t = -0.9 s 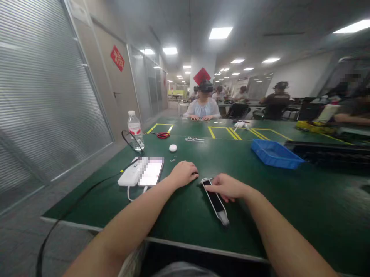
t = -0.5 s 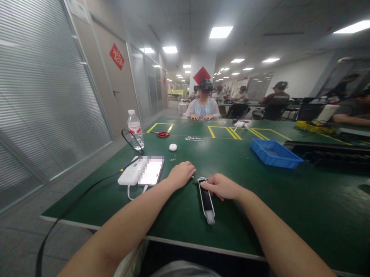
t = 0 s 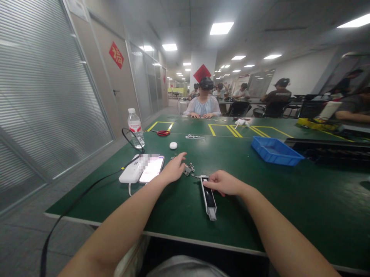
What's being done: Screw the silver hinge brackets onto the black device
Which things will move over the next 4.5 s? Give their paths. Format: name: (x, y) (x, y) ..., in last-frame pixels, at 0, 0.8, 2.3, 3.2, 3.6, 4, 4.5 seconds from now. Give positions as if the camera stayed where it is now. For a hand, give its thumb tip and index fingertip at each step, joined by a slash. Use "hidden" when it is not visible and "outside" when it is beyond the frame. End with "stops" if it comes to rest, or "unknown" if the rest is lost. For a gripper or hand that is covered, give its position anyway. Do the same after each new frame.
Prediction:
left hand: (184, 163)/(186, 154) (187, 155)/(186, 153) (176, 162)/(178, 145) (189, 171)/(193, 165) (189, 170)/(192, 166) (187, 167)/(189, 167) (187, 162)/(190, 162)

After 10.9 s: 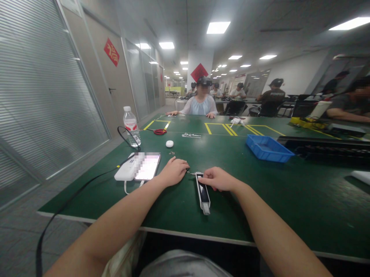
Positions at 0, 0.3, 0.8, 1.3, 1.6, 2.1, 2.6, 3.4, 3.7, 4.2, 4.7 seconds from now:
left hand: (185, 170)/(190, 170) (185, 169)/(191, 165) (185, 166)/(191, 164) (190, 171)/(192, 171) (191, 172)/(194, 173) (191, 173)/(193, 174) (191, 173)/(194, 174) (190, 173)/(194, 175) (190, 173)/(194, 175) (191, 177)/(193, 175) (190, 176)/(192, 175)

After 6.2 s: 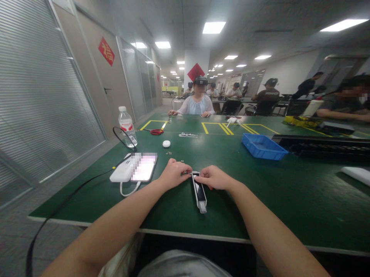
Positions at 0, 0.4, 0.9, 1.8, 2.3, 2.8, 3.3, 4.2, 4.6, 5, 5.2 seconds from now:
left hand: (190, 175)/(191, 174) (189, 178)/(190, 171) (182, 174)/(188, 169) (189, 170)/(193, 164) (192, 172)/(196, 169) (192, 173)/(195, 168) (191, 172)/(196, 169) (189, 176)/(190, 173) stops
right hand: (194, 179)/(204, 184) (194, 178)/(204, 185) (198, 172)/(206, 180) (196, 170)/(195, 172) (194, 171)/(194, 176) (193, 173)/(195, 176) (194, 173)/(195, 174) (208, 174)/(207, 175) (206, 175)/(205, 176) stops

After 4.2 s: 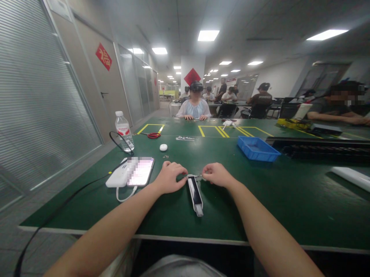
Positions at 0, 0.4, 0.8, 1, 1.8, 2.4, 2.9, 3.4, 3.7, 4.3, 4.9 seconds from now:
left hand: (185, 179)/(187, 176) (184, 179)/(186, 178) (185, 179)/(186, 178) (185, 179)/(186, 178) (185, 179)/(185, 178) (185, 179)/(186, 178) (185, 179)/(186, 178) (185, 179)/(187, 177) (186, 179)/(188, 177) (186, 179)/(189, 175) (174, 174)/(182, 165)
right hand: (205, 177)/(203, 178) (203, 178)/(201, 179) (202, 178)/(201, 180) (202, 179)/(201, 180) (198, 178)/(200, 179) (198, 178)/(198, 178) (196, 178)/(195, 177) stops

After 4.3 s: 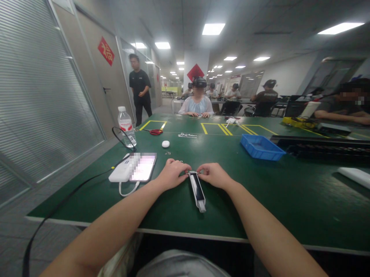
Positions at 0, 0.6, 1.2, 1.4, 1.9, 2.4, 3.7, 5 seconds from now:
left hand: (187, 175)/(190, 172) (175, 171)/(184, 162) (177, 170)/(183, 164) (178, 170)/(184, 165) (178, 170)/(183, 166) (178, 169)/(183, 169) (182, 169)/(186, 168) (183, 173)/(187, 171)

